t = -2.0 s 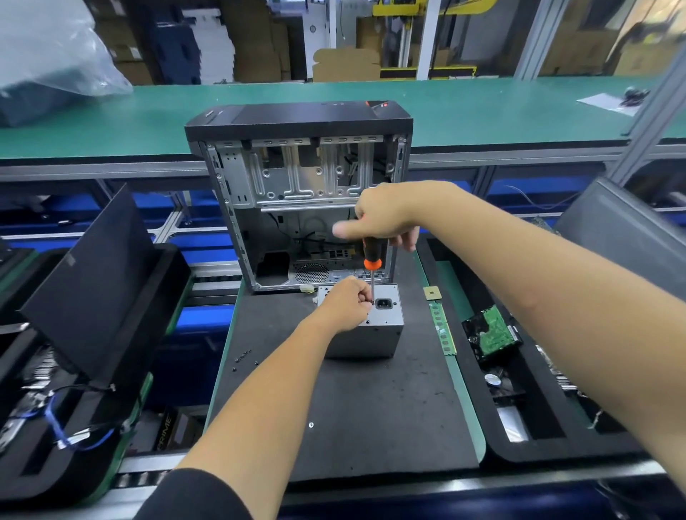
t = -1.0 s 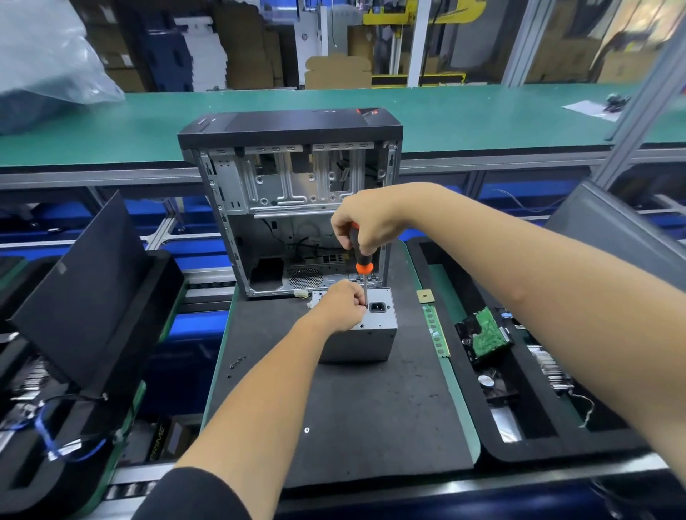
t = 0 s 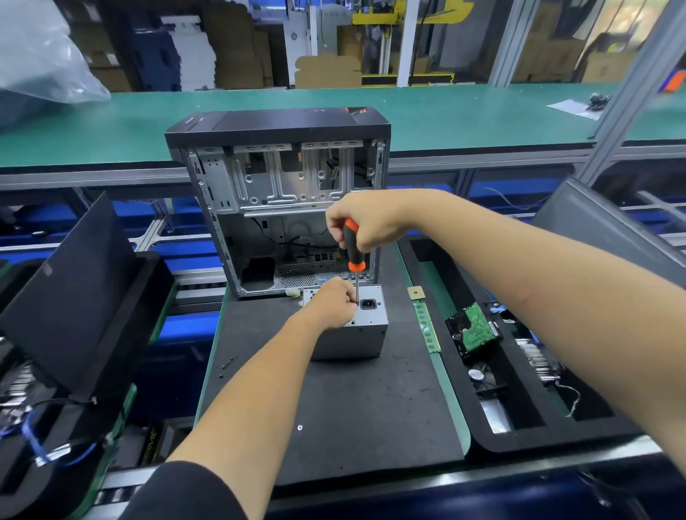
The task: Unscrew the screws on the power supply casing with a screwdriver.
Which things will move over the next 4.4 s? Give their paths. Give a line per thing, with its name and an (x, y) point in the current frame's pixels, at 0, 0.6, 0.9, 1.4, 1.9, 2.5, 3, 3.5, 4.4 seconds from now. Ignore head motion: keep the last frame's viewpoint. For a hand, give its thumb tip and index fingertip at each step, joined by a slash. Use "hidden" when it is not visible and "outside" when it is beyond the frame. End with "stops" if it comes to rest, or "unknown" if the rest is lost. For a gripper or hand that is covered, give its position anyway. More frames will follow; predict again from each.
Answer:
right hand: (364, 241)/(345, 236) (352, 226)/(369, 232) (367, 244)/(352, 241) (360, 243)/(350, 236) (357, 247)/(346, 241) (333, 224)/(374, 234) (335, 230)/(363, 236) (347, 230)/(359, 236) (364, 238)/(354, 238)

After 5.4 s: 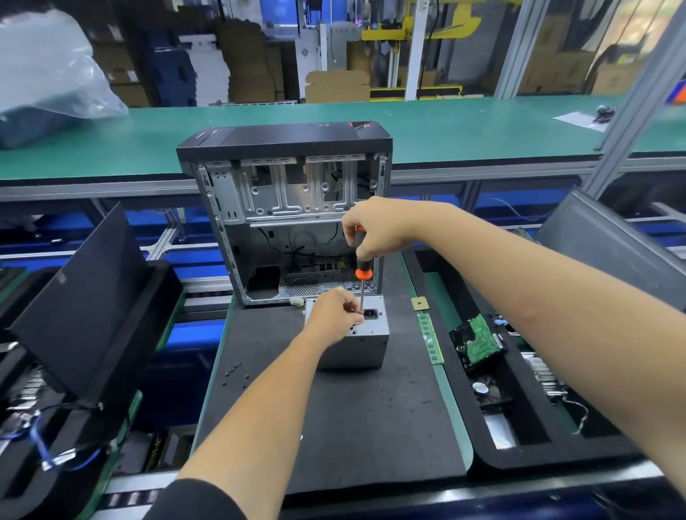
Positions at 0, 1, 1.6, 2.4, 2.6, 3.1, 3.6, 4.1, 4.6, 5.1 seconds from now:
orange and black screwdriver: (364, 271) (293, 300) (261, 318) (268, 299) (298, 272) (390, 264) (381, 269) stops
small dark screw: (360, 313) (248, 305) hidden hidden hidden hidden hidden hidden hidden hidden
left hand: (359, 317)/(359, 317) (243, 314)/(245, 307) (219, 374)/(234, 372) (226, 336)/(230, 321) (282, 299)/(284, 300) (383, 308)/(388, 309) (378, 309)/(376, 312) (381, 308)/(376, 313) (376, 306)/(377, 310) (383, 311)/(376, 315)
right hand: (360, 251)/(354, 246) (311, 303)/(314, 299) (272, 321)/(280, 316) (284, 301)/(286, 297) (305, 272)/(309, 263) (376, 242)/(392, 235) (368, 247)/(380, 241) (375, 244)/(387, 241) (381, 242)/(389, 244) (376, 250)/(390, 248)

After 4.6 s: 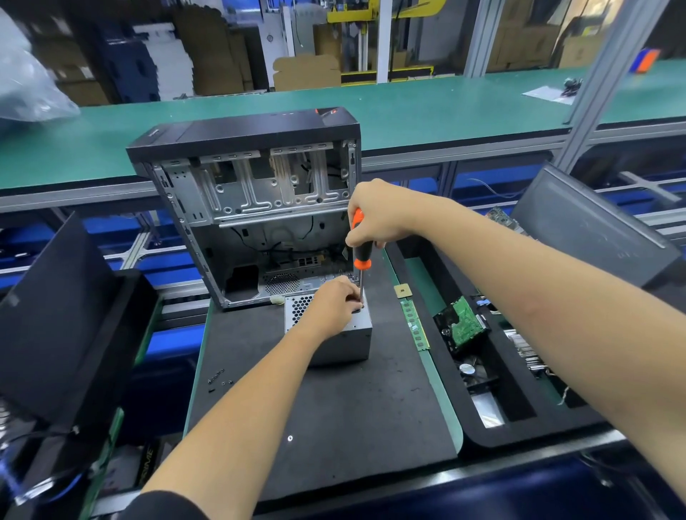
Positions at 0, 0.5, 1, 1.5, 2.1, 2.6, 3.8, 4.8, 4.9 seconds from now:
right hand: (354, 235)/(363, 236) (349, 243)/(364, 240) (336, 245)/(350, 247) (346, 230)/(365, 241) (363, 252)/(351, 248) (348, 246)/(345, 236) (358, 245)/(363, 241) (350, 224)/(367, 232) (356, 229)/(359, 232)

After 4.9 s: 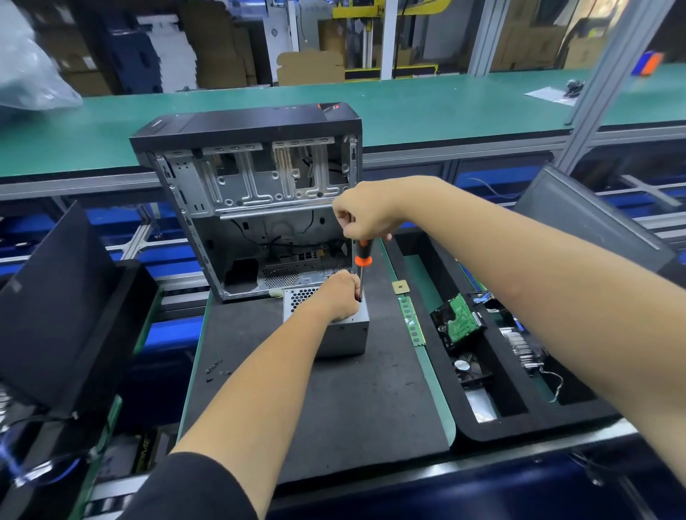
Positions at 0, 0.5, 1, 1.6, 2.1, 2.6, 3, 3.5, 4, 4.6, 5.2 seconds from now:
right hand: (355, 223)/(357, 226) (359, 238)/(348, 232) (356, 240)/(349, 232) (359, 241)/(353, 233) (350, 229)/(359, 230) (344, 221)/(370, 233) (336, 243)/(349, 233) (358, 238)/(345, 233) (347, 231)/(344, 225) (348, 232)/(344, 227) (349, 232)/(338, 219)

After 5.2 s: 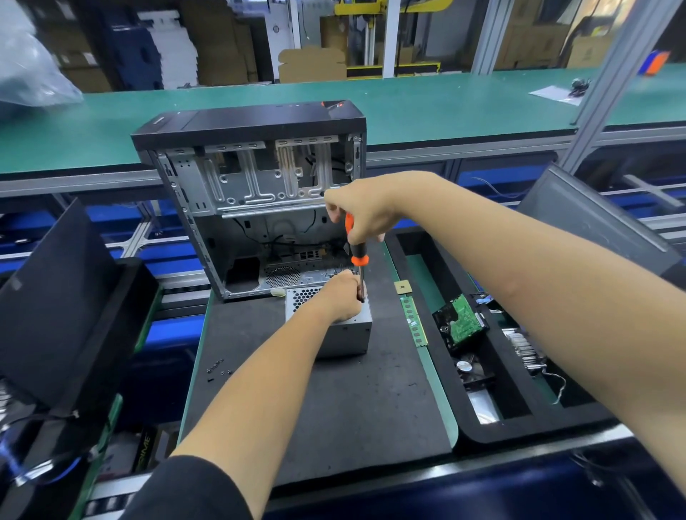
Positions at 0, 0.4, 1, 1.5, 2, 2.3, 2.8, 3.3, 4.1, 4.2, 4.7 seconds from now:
right hand: (354, 233)/(342, 219) (345, 216)/(366, 223) (341, 219)/(361, 225) (341, 240)/(356, 233) (350, 239)/(350, 231) (343, 225)/(353, 226) (345, 216)/(368, 226) (346, 214)/(372, 226) (347, 227)/(351, 228) (363, 230)/(349, 234) (367, 242)/(365, 237)

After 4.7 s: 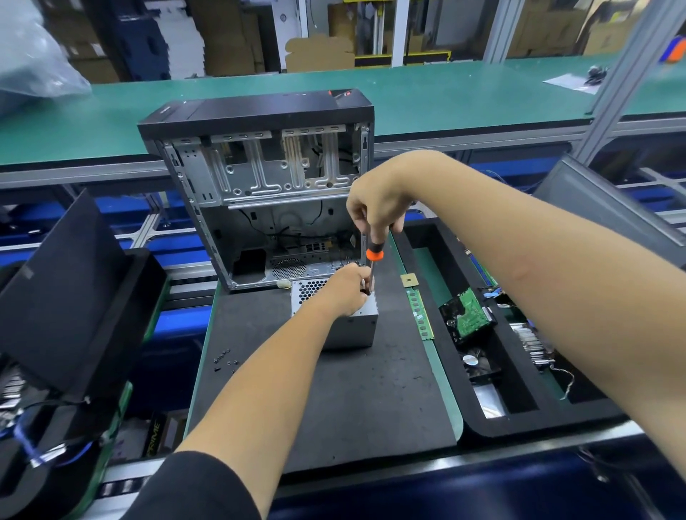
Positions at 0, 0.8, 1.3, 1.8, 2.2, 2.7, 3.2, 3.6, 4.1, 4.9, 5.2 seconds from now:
orange and black screwdriver: (375, 252) (374, 253) (375, 249) (370, 250) (372, 250) (379, 253) (379, 250) (382, 249) (351, 227) (235, 309) (234, 310)
left hand: (357, 292)/(368, 292) (357, 292)/(365, 292) (359, 295)/(369, 293) (356, 296)/(366, 296) (355, 291)/(366, 295) (360, 292)/(366, 294) (366, 302)/(369, 298) (361, 297)/(362, 299) (316, 256)/(319, 252) (215, 367)/(221, 366) (217, 366)/(225, 361)
right hand: (374, 233)/(372, 229) (372, 239)/(366, 225) (382, 232)/(368, 221) (373, 228)/(361, 220) (361, 228)/(365, 221) (373, 231)/(373, 222) (373, 228)/(374, 220) (377, 224)/(380, 218) (357, 204)/(365, 191) (239, 309)/(253, 312) (238, 312)/(249, 313)

